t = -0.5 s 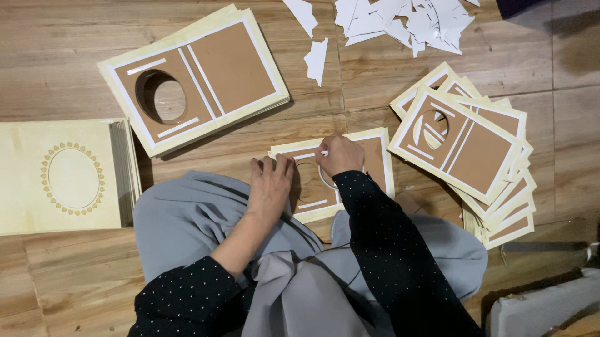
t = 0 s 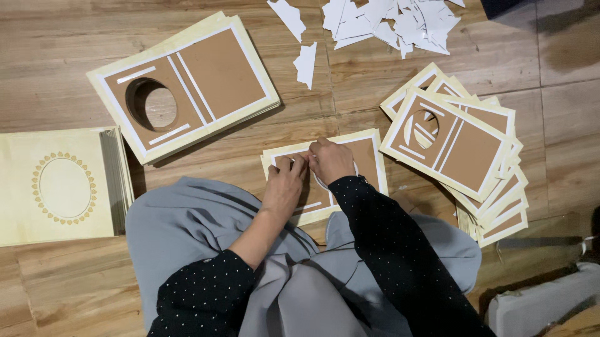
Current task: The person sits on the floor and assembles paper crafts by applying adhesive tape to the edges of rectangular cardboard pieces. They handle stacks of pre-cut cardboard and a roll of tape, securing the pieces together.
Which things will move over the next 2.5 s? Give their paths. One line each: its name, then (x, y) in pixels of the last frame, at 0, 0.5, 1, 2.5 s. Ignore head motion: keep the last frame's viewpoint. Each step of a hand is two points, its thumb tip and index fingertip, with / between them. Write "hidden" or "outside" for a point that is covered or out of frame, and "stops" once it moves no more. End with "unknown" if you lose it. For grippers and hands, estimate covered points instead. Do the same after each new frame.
roll of white tape: (332, 174) (379, 214) (378, 216) (352, 204)
brown and cream cardboard piece with oval cutout: (324, 177) (326, 179) (325, 173) (470, 150)
left hand: (292, 177)/(302, 160) (288, 190)/(279, 154) (283, 180)/(263, 165) (299, 202)/(310, 182)
right hand: (311, 157)/(314, 156) (367, 172)/(379, 184) (372, 179)/(379, 182) (353, 199)/(354, 182)

